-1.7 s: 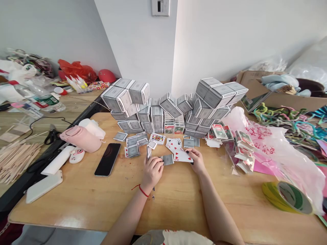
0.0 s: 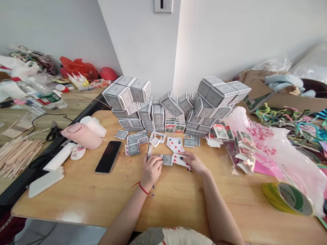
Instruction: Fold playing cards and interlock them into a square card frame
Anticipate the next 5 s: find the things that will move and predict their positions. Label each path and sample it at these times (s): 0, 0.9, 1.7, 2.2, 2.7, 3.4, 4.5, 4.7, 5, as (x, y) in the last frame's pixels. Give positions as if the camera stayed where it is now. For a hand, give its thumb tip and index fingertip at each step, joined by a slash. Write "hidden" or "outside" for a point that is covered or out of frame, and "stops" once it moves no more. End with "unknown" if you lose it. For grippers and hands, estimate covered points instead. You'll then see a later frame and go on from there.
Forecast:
chain of interlocked folded cards: (158, 160) (157, 156) (159, 153) (160, 152) (160, 152) (160, 154) (163, 147) stops
red hearts playing card: (180, 161) (174, 165) (178, 164) (178, 163) (176, 163) (173, 163) (175, 162) stops
left hand: (160, 163)/(164, 165) (160, 162)/(165, 156) (164, 162)/(169, 155) (167, 162)/(169, 155) (167, 163)/(169, 155) (164, 161)/(168, 154) unknown
right hand: (181, 159)/(177, 155) (174, 163)/(172, 161) (179, 160)/(176, 158) (180, 160)/(177, 157) (179, 159)/(176, 157) (173, 159)/(170, 157) (175, 156)/(173, 154) (175, 155)/(173, 152) (177, 154)/(172, 153)

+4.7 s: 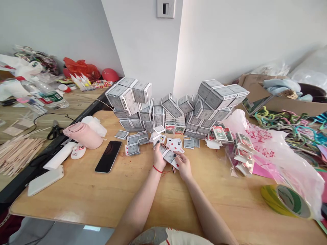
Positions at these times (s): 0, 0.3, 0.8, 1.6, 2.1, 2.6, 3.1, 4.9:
chain of interlocked folded cards: (162, 146) (163, 146) (166, 150) (161, 147) (164, 146) (171, 147) (174, 145) (182, 155)
left hand: (161, 142)/(163, 146) (162, 144)/(164, 147) (162, 145)/(164, 147) (161, 143)/(166, 143) (165, 145)/(170, 141) (175, 165)/(174, 156) (173, 162)/(173, 162) (172, 161)/(169, 169)
right hand: (175, 156)/(173, 153) (177, 155)/(172, 154) (177, 154)/(174, 155) (172, 171)/(171, 162) (173, 163)/(173, 165) (176, 159)/(174, 162) (176, 159)/(175, 162) (174, 164)/(176, 169)

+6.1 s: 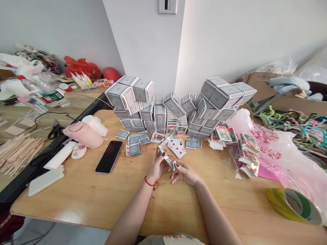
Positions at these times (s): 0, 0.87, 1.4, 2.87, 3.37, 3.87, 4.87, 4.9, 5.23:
chain of interlocked folded cards: (167, 155) (170, 171) (169, 182) (161, 177) (166, 179) (165, 180) (163, 179) (163, 180) (164, 176)
red hearts playing card: hidden hidden hidden (163, 152) (172, 152) (172, 152) (173, 154) (173, 154) (176, 153)
folded gray-backed card square: (191, 144) (191, 144) (191, 144) (190, 147) (184, 149) (184, 149) (181, 152) (181, 152) (185, 151)
left hand: (165, 155)/(163, 146) (161, 162)/(160, 157) (162, 157)/(164, 156) (161, 153)/(164, 148) (173, 154)/(174, 155) (172, 153)/(175, 152) (174, 152)/(176, 155) (174, 152)/(176, 155) (172, 156)/(176, 148)
right hand: (177, 167)/(172, 166) (186, 157)/(178, 154) (185, 157)/(181, 155) (192, 151)/(193, 148) (187, 153)/(187, 152) (186, 152)/(187, 152) (182, 154)/(182, 152) (182, 154)/(182, 152) (185, 153)/(185, 152)

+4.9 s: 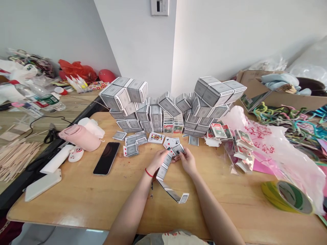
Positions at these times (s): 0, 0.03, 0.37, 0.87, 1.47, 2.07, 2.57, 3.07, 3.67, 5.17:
chain of interlocked folded cards: (161, 178) (161, 178) (162, 175) (160, 173) (160, 173) (154, 180) (160, 180) (160, 180) (160, 184) (177, 177)
folded gray-backed card square: (178, 150) (178, 150) (181, 149) (179, 150) (177, 151) (157, 150) (154, 150) hidden hidden hidden
folded gray-backed card square: (194, 141) (194, 141) (194, 141) (194, 141) (194, 141) (194, 141) (192, 140) (172, 144) (157, 146) (162, 144)
left hand: (171, 151)/(173, 154) (171, 151)/(173, 153) (168, 155)/(172, 147) (168, 155)/(173, 150) (168, 155)/(172, 148) (151, 156)/(152, 149) (155, 169)/(159, 164) (169, 152)/(168, 140) (155, 148)/(155, 144) (162, 146)/(163, 139)
right hand: (179, 152)/(179, 151) (179, 152)/(179, 151) (182, 151)/(182, 151) (180, 154)/(182, 144) (178, 155)/(177, 149) (172, 155)/(177, 145) (188, 144)/(199, 139) (175, 155)/(180, 142) (181, 167)/(179, 168) (185, 143)/(177, 141)

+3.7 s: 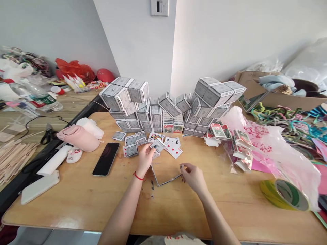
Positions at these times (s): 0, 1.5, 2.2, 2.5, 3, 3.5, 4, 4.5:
chain of interlocked folded cards: (161, 184) (178, 176) (184, 181) (182, 182) (180, 184) (176, 185) stops
folded gray-backed card square: (158, 146) (164, 144) (168, 146) (171, 147) stops
left hand: (156, 148)/(155, 144) (163, 146)/(163, 139) (165, 147)/(166, 143) (166, 148)/(168, 145) (169, 149)/(172, 146) stops
right hand: (182, 167)/(179, 168) (185, 143)/(177, 141) (182, 145)/(174, 148) (181, 145)/(175, 152) (179, 146)/(174, 153) (178, 146)/(173, 147) (178, 147)/(175, 153) (178, 147)/(175, 153)

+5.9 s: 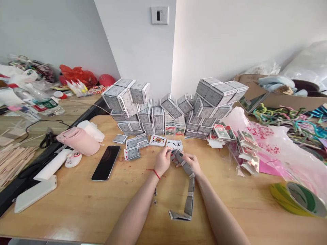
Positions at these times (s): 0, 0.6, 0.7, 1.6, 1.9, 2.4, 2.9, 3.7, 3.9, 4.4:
chain of interlocked folded cards: (191, 189) (184, 181) (183, 180) (184, 178) (184, 178) (184, 178) (186, 173) (179, 174) (176, 184) (172, 189)
folded gray-backed card square: (175, 154) (189, 144) (188, 144) (187, 144) (187, 144) (188, 146) (189, 147) hidden hidden hidden
flat gray-backed playing card: (175, 145) (174, 146) (174, 145) (176, 146) (171, 140) (195, 136) (205, 144) (199, 149) stops
left hand: (171, 152)/(174, 152) (179, 162)/(177, 150) (178, 160)/(176, 151) (175, 150)/(176, 151) (171, 143)/(175, 142) (176, 161)/(174, 146) (161, 176)/(166, 176) (161, 156)/(167, 148) (159, 162)/(169, 156) (163, 163)/(171, 160)
right hand: (181, 155)/(175, 156) (196, 148)/(193, 145) (195, 148)/(192, 145) (200, 148)/(198, 144) (201, 146)/(200, 142) (198, 137)/(198, 137) (208, 145)/(211, 142) (196, 157)/(193, 151) (187, 159)/(182, 154) (179, 161)/(173, 160)

